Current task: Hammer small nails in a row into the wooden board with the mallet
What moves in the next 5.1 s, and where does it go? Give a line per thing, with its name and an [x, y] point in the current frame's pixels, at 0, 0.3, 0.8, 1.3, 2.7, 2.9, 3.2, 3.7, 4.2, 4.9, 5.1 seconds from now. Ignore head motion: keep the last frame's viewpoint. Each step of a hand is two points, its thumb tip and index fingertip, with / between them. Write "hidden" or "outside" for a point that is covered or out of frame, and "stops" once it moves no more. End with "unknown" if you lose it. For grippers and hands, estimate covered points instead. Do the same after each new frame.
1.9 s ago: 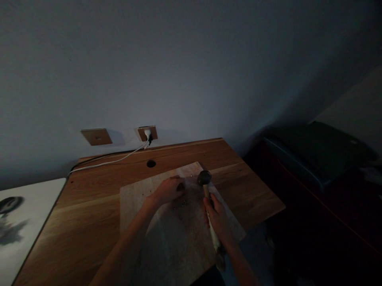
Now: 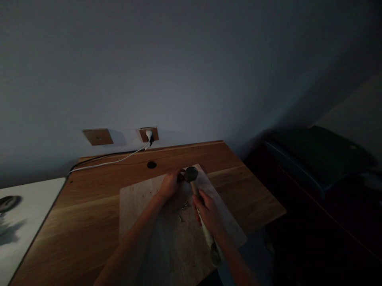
rubber mallet with pale handle: [201, 209] [201, 211] [214, 225] [213, 225] [195, 215] [195, 215] [196, 215] [211, 225] [210, 225] [209, 224] [200, 221]
small metal nail: [182, 175] [182, 175] [192, 179] [192, 179] [192, 179] [192, 179] [192, 179] [192, 179] [192, 179] hidden hidden
left hand: [179, 182]/[186, 173] [180, 183]/[186, 172] [187, 207]/[191, 213] [174, 183]/[179, 182] [173, 185]/[177, 181] [173, 185]/[177, 182] [173, 184]/[176, 180] [187, 214]/[187, 214] [168, 185]/[174, 184] [166, 187]/[171, 185] [165, 188]/[171, 180]
right hand: [193, 195]/[193, 201] [193, 196]/[193, 203] [205, 206]/[205, 213] [204, 206]/[204, 213] [186, 198]/[186, 205] [186, 198]/[186, 204] [187, 199]/[187, 204] [203, 206]/[200, 208] [202, 207]/[201, 214] [200, 208]/[201, 215] [190, 206]/[190, 213]

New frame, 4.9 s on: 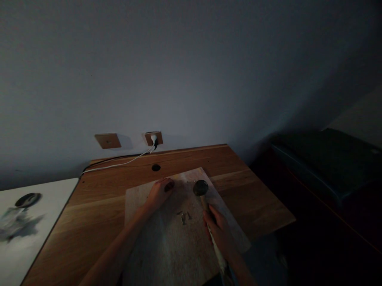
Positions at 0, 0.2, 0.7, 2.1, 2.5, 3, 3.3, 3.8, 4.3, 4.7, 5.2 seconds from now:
rubber mallet with pale handle: [211, 227] [201, 223] [190, 219] [205, 229] [205, 229] [204, 229] [200, 226] [186, 219] [185, 220] [184, 220] [189, 222]
small metal nail: [173, 182] [173, 182] hidden [180, 185] stops
left hand: [170, 189]/[173, 187] [168, 190]/[174, 182] [167, 190]/[173, 179] [159, 195]/[165, 193] [161, 193]/[166, 193] [165, 190]/[171, 188] [163, 191]/[166, 187] stops
right hand: [202, 210]/[202, 217] [191, 207]/[192, 215] [179, 203]/[180, 209] [196, 213]/[195, 218] [196, 212]/[195, 218] [196, 212]/[194, 216] [191, 210]/[190, 215] [175, 202]/[178, 210] [174, 204]/[175, 210] [173, 204]/[175, 210] [178, 206]/[179, 212]

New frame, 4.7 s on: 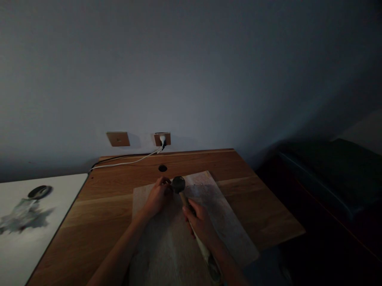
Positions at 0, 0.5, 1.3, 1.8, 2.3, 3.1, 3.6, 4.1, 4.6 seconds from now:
rubber mallet with pale handle: [193, 223] [197, 226] [215, 236] [215, 236] [215, 236] [193, 228] [188, 227] [215, 233] [218, 236]
small metal nail: [171, 185] [172, 186] [180, 190] stops
left hand: [168, 193]/[173, 190] [168, 193]/[173, 190] [184, 214]/[187, 216] [161, 195]/[167, 196] [164, 192]/[169, 191] [163, 194]/[167, 191] [161, 195]/[167, 194] [175, 201]/[179, 199] [191, 211]/[192, 212]
right hand: [182, 206]/[183, 212] [187, 208]/[187, 215] [206, 218]/[203, 222] [206, 218]/[203, 222] [206, 218]/[204, 223] [181, 210]/[182, 217] [176, 209]/[177, 214] [205, 215]/[205, 221] [208, 216]/[204, 215]

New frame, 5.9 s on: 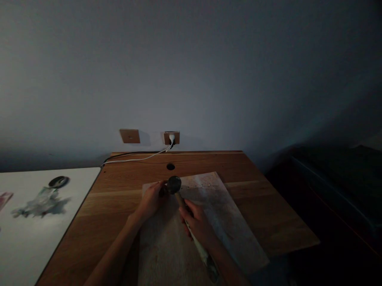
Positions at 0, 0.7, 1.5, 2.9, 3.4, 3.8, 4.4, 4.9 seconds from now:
rubber mallet with pale handle: [190, 224] [190, 227] [223, 239] [179, 229] [198, 231] [197, 235] [182, 243] [182, 243]
pale wooden board: [197, 229] [197, 229] [197, 229] [197, 229] [197, 229] [197, 229] [204, 224] [259, 209]
small metal nail: [165, 186] [165, 186] [173, 190] stops
small metal nail: hidden hidden hidden [156, 189] [162, 189] [168, 189] [176, 188] [176, 188]
left hand: [163, 196]/[169, 186] [163, 194]/[169, 181] [183, 216]/[188, 219] [156, 197]/[162, 185] [157, 197]/[162, 186] [156, 197]/[158, 187] [162, 229]/[161, 210] [216, 208]/[219, 208]
right hand: [178, 206]/[180, 214] [178, 210]/[180, 217] [215, 220]/[211, 221] [168, 214]/[169, 220] [194, 215]/[189, 215] [207, 228]/[204, 244] [250, 244]/[247, 227] [315, 231]/[314, 225]

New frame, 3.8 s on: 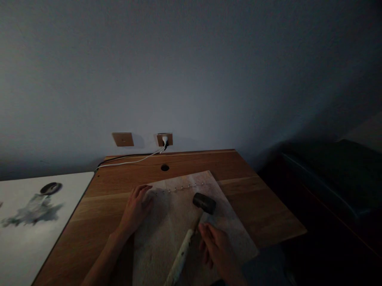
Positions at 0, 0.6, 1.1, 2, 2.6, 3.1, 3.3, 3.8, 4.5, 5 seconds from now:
rubber mallet with pale handle: [191, 232] [175, 240] stops
pale wooden board: [190, 227] [197, 222] [250, 204] [194, 223] [173, 232] stops
small metal nail: [161, 189] [169, 188] [169, 188] [169, 188] [147, 194] hidden hidden hidden hidden hidden
left hand: [149, 197]/[152, 188] [156, 229]/[155, 210] [208, 205]/[211, 205] [159, 238]/[170, 224] [139, 198]/[148, 195] [146, 197]/[152, 199] [145, 199]/[153, 197] [146, 198]/[153, 197] [152, 196]/[156, 198] [151, 195]/[155, 197]
right hand: [199, 224]/[197, 240] [241, 237]/[238, 221] [301, 220]/[301, 215] [262, 234]/[262, 231] [190, 187]/[188, 187] [183, 189]/[181, 193] [184, 187]/[180, 190] [176, 191]/[173, 191] [169, 191]/[166, 194] [166, 190]/[160, 194]

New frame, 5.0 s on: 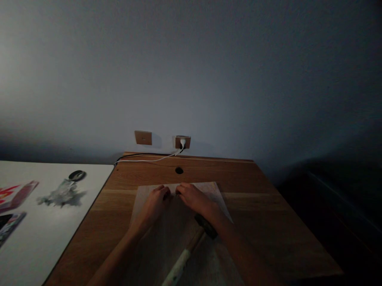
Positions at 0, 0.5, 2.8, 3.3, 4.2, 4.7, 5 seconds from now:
rubber mallet with pale handle: [188, 250] [188, 250] [188, 250] [188, 250] [235, 256] [234, 253] [231, 250]
pale wooden board: [181, 237] [181, 237] [175, 233] [199, 242] stops
left hand: [166, 197]/[169, 199] [162, 208]/[167, 207] [126, 239]/[128, 234] [183, 225]/[187, 205] [173, 230]/[183, 226] [190, 230]/[194, 232] [201, 210]/[204, 211]
right hand: [181, 194]/[175, 197] [177, 197]/[171, 201] [225, 234]/[223, 225] [223, 259]/[217, 240] [236, 255]/[231, 235] [234, 252]/[231, 233] [234, 252]/[227, 240]

